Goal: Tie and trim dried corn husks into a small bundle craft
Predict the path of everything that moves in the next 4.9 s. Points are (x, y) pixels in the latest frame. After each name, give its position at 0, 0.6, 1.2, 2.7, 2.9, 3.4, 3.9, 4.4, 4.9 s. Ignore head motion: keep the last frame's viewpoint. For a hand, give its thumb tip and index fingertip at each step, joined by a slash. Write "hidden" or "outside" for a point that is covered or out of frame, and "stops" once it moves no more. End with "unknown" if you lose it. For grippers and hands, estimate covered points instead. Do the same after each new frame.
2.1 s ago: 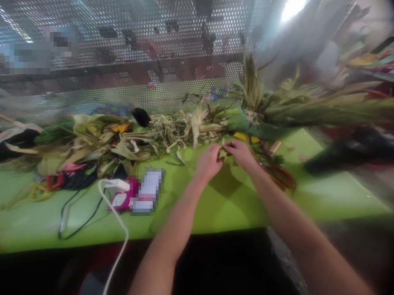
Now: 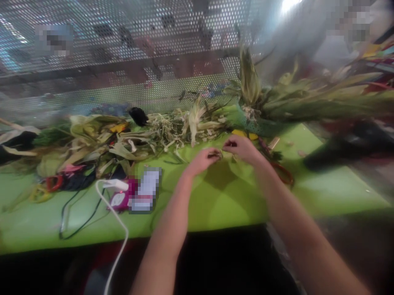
small tied corn husk bundle: (223, 153) (216, 148) (220, 155) stops
left hand: (212, 157)/(214, 156) (204, 150)/(206, 149) (206, 159)/(211, 153) (209, 156)/(209, 154) (210, 158)/(210, 155) (209, 154)/(208, 153) (208, 156)/(207, 153) (205, 153)/(208, 151) (206, 151)/(209, 151)
right hand: (214, 149)/(216, 149) (210, 147)/(213, 149) (214, 151)/(215, 151) (208, 152)/(212, 155) (208, 151)/(213, 155) (212, 154)/(212, 154) (210, 157)/(210, 153) (210, 157)/(206, 150) (210, 154)/(206, 151)

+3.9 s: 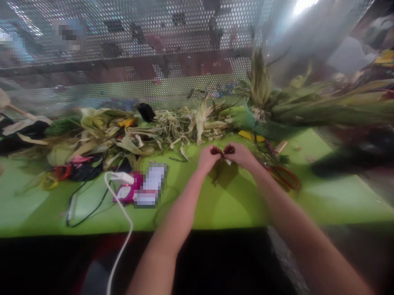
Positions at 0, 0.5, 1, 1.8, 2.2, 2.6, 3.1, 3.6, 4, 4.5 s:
left hand: (213, 156)/(213, 153) (211, 152)/(214, 151) (212, 150)/(215, 150) (207, 152)/(207, 153) (210, 147)/(208, 150) (210, 146)/(207, 148) (214, 150)/(210, 151) stops
right hand: (215, 157)/(215, 153) (215, 157)/(212, 150) (215, 154)/(211, 151) (220, 148)/(222, 148) (219, 145)/(221, 145) (217, 146)/(219, 147) (214, 147)/(217, 148) (216, 146)/(216, 147) (216, 150)/(216, 151) (215, 151)/(214, 151)

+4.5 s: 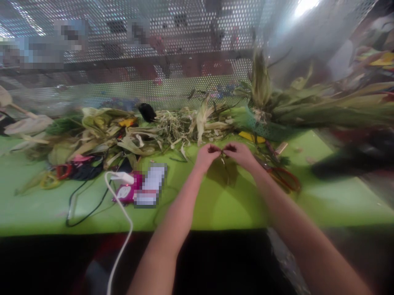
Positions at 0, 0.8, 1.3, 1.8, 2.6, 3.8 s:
left hand: (213, 153)/(210, 150) (211, 152)/(214, 149) (212, 149)/(214, 148) (212, 149)/(214, 148) (211, 148)/(211, 148) (212, 144)/(209, 146)

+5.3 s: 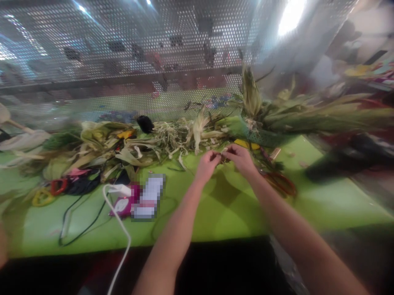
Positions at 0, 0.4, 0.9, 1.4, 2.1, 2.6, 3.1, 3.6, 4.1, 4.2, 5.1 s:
small tied corn husk bundle: (222, 157) (223, 157) (217, 153) (214, 161) (216, 159) (217, 160) (219, 163) stops
yellow-handled scissors: (275, 179) (275, 179) (268, 180) (285, 184) (257, 173) (248, 173) (245, 172) stops
left hand: (214, 155)/(213, 156) (215, 156)/(213, 157) (209, 152)/(208, 151) (206, 152)/(205, 151) (207, 152)/(206, 151) (208, 152)/(208, 152) unknown
right hand: (213, 153)/(217, 154) (216, 152)/(220, 152) (264, 177)/(264, 176) (266, 185)/(265, 173) (240, 177)/(242, 166) (235, 178)/(237, 164) (232, 176)/(236, 161) (233, 174)/(237, 160) (237, 172)/(237, 163) (237, 172)/(238, 163) (237, 175)/(241, 165)

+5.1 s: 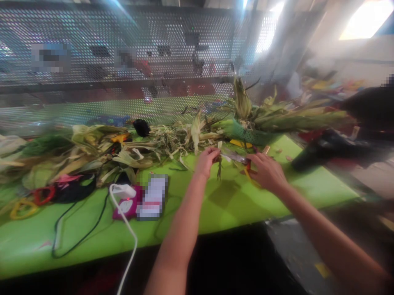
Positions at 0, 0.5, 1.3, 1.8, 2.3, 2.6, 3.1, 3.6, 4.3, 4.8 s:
small tied corn husk bundle: (220, 159) (222, 159) (224, 153) (229, 156) (210, 148) (210, 145) (211, 147) (210, 150) (222, 156) (214, 152)
yellow-handled scissors: (244, 162) (247, 162) (237, 139) (240, 142) (239, 142) (232, 154) (233, 155) (235, 149) (234, 145) (230, 145)
left hand: (213, 150)/(210, 152) (216, 152)/(213, 152) (204, 142)/(213, 151) (224, 158)/(219, 156) (206, 147)/(201, 147) (205, 149)/(201, 147) (206, 151)/(203, 149) (202, 147)/(198, 147) (216, 159)/(216, 156) (204, 147)/(200, 146)
right hand: (235, 169)/(238, 160) (235, 166)/(237, 161) (221, 145)/(225, 138) (224, 146)/(227, 141) (224, 151)/(224, 144) (220, 160)/(217, 158) (220, 161)/(218, 160) (220, 155)/(222, 154) (220, 152)/(219, 145) (218, 152)/(217, 147)

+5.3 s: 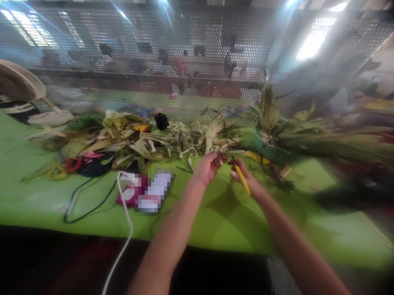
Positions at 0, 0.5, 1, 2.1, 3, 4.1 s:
small tied corn husk bundle: (222, 157) (226, 157) (227, 158) (212, 152) stops
left hand: (212, 151)/(211, 151) (218, 156)/(214, 156) (220, 158)/(213, 156) (203, 149)/(198, 151) stops
right hand: (220, 173)/(221, 165) (225, 170)/(220, 163) (225, 170)/(222, 166) (219, 173)/(220, 173) stops

